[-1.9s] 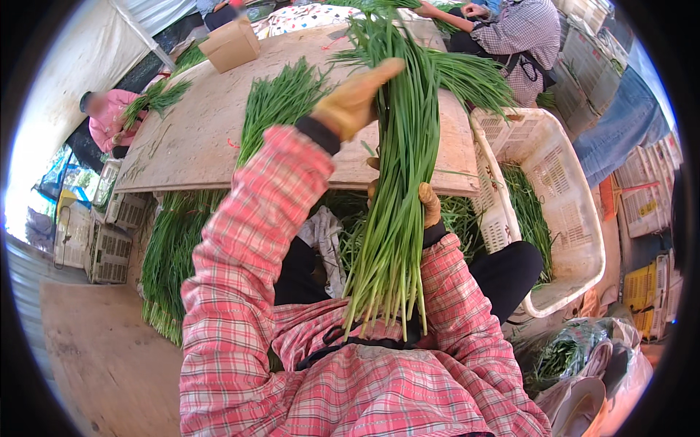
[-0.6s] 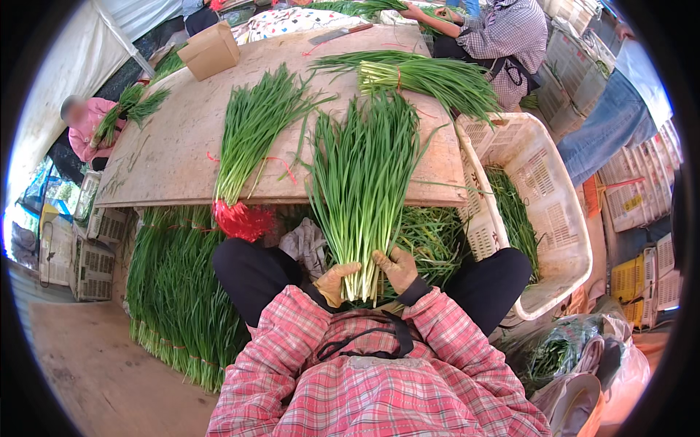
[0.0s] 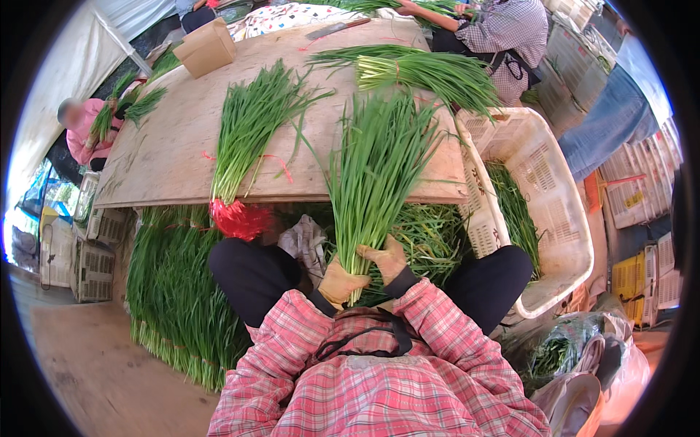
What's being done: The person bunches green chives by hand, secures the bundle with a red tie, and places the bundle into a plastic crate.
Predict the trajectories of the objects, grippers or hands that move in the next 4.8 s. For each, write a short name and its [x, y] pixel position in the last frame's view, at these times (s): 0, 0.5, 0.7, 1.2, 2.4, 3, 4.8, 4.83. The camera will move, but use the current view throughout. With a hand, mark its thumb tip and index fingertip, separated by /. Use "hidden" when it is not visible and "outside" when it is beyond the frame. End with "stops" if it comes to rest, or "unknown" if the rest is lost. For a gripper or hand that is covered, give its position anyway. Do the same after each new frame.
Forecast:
bunch of trimmed green chives: [370, 186] [362, 188] [355, 189] [352, 194] [351, 195] [354, 196] [361, 197] [361, 198]
left hand: [368, 276]/[365, 254] [361, 283]/[365, 265] [354, 282]/[354, 267] [347, 280]/[349, 264] [360, 279]/[361, 261] [358, 295]/[363, 261] [370, 280]/[366, 257] [370, 282]/[366, 258]
right hand: [359, 247]/[363, 233] [363, 254]/[368, 237] [401, 247]/[400, 241] [392, 223]/[391, 230] [376, 269]/[376, 259] [349, 275]/[350, 265] [357, 258]/[363, 259] [358, 259]/[364, 260]

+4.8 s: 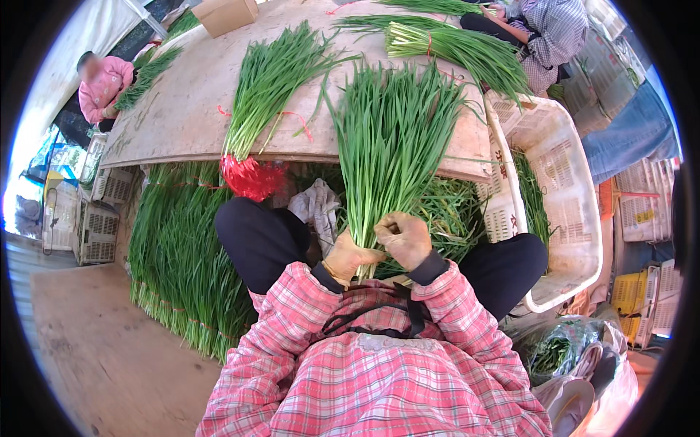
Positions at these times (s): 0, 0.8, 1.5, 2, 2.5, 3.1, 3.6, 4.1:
bunch of trimmed green chives: [383, 164] [381, 166] [381, 167] [380, 164] [371, 163] [362, 138] [358, 185] [346, 195]
left hand: [384, 253]/[382, 227] [367, 232]/[384, 234] [366, 244]/[378, 244] [367, 249]/[378, 236] [350, 270]/[356, 245] [278, 221]/[281, 190] [252, 221]/[270, 201] [253, 229]/[263, 214]
right hand: [375, 228]/[380, 230] [380, 244]/[382, 236] [392, 237]/[386, 238] [386, 227]/[381, 223] [385, 188]/[380, 181] [432, 203]/[424, 197] [500, 202]/[495, 200] [392, 170]/[392, 167]

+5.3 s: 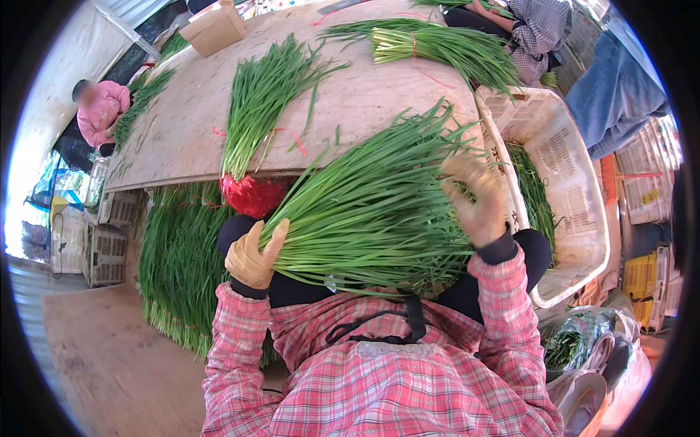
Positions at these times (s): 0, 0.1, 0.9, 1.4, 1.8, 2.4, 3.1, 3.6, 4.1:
bunch of trimmed green chives: [361, 208] [361, 207] [336, 187] [334, 195] [333, 195] [335, 191] [342, 194] stops
left hand: [269, 236]/[282, 221] [269, 235]/[283, 219] [250, 225]/[250, 206] [241, 228]/[246, 213] [236, 230]/[238, 215] [240, 228]/[242, 215] [257, 229]/[254, 211] [258, 231]/[254, 212] [259, 228]/[261, 210]
right hand: [442, 182]/[442, 173] [423, 208]/[419, 198] [367, 235]/[364, 219] [389, 226]/[381, 210] [369, 234]/[369, 222] [362, 222]/[360, 210] [382, 221]/[380, 212] [363, 214]/[360, 210] [362, 224]/[358, 221]

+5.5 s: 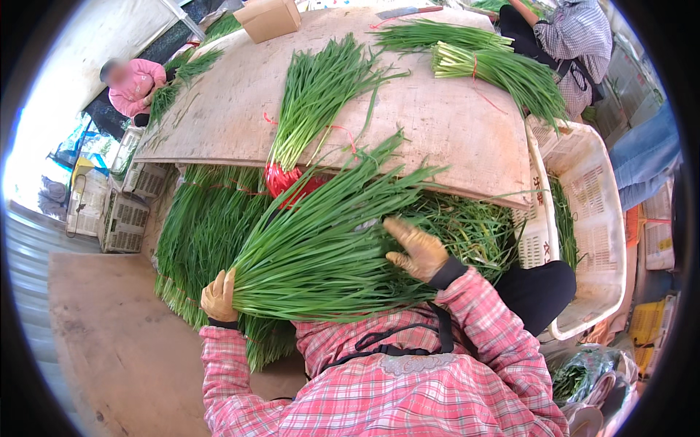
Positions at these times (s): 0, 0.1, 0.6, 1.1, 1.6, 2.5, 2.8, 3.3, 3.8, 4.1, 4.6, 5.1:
bunch of trimmed green chives: [323, 246] [317, 250] [276, 224] [321, 21] [323, 101] stops
left hand: [231, 285]/[231, 269] [224, 284]/[227, 271] [137, 194]/[151, 175] [302, 101]/[307, 95] [309, 148]/[307, 147] unknown
right hand: [400, 254]/[398, 236] [418, 259]/[413, 251] [425, 226]/[423, 223] [441, 255]/[442, 252] [434, 256]/[435, 253] [389, 125]/[391, 129] [342, 56]/[340, 59] [338, 58]/[337, 63] [343, 59]/[347, 63] [332, 44]/[325, 42] [367, 26]/[361, 27] [464, 217]/[466, 217]

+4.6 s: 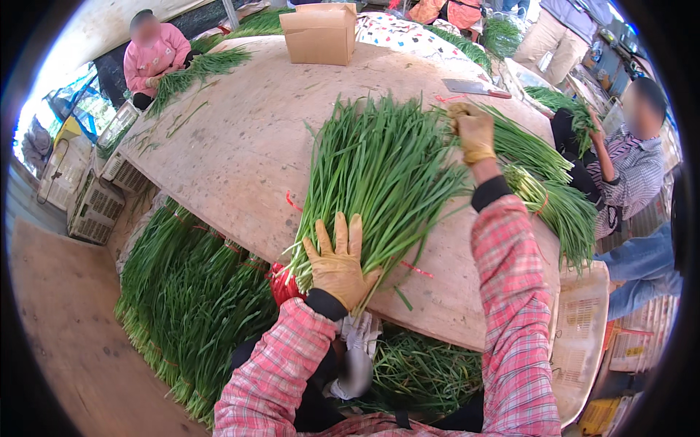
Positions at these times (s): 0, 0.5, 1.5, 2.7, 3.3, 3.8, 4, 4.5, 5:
bunch of trimmed green chives: [366, 188] [366, 188] [368, 199] [354, 181] [374, 187] stops
left hand: [378, 271]/[355, 217] [301, 227]/[296, 198] [355, 235]/[329, 228] [312, 202]/[305, 180] [398, 374]/[403, 365] [375, 374]/[378, 364] [379, 375]/[380, 367] [382, 376]/[378, 370] [416, 380]/[413, 373]
right hand: [455, 115]/[447, 113] [482, 379]/[483, 377] [361, 276]/[368, 267] [495, 386]/[495, 379] [513, 399]/[523, 395] [520, 393]/[540, 387] [522, 390]/[539, 383] [525, 389]/[541, 379] [536, 390]/[541, 386]

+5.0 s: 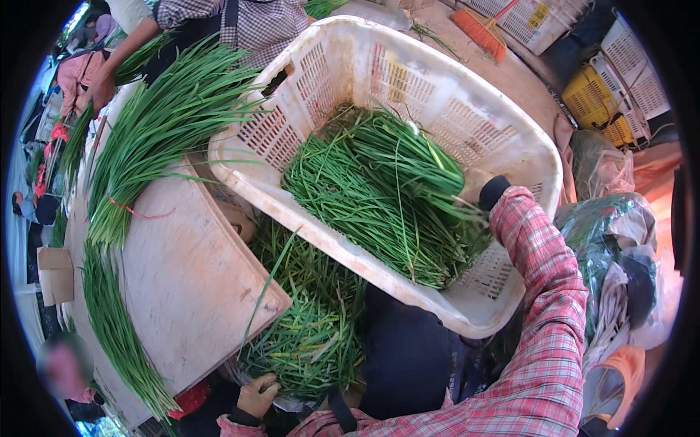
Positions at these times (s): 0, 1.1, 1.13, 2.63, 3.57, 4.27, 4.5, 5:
bunch of untrimmed green chives: [413, 162] [395, 188] [389, 185] [196, 290] [194, 280] [200, 281] [196, 276] [202, 274]
left hand: [275, 386]/[274, 379] [420, 203]/[409, 219] [415, 200]/[409, 215] [213, 387]/[222, 373] [225, 385]/[234, 367] [238, 391]/[233, 373] [242, 392]/[240, 379] [256, 385]/[254, 380]
right hand: [455, 207]/[461, 189] [437, 211]/[424, 222] [435, 207]/[419, 220] [231, 387]/[230, 351] [231, 390]/[228, 358] [243, 401]/[235, 385] [254, 395]/[246, 372] [259, 385]/[247, 367]

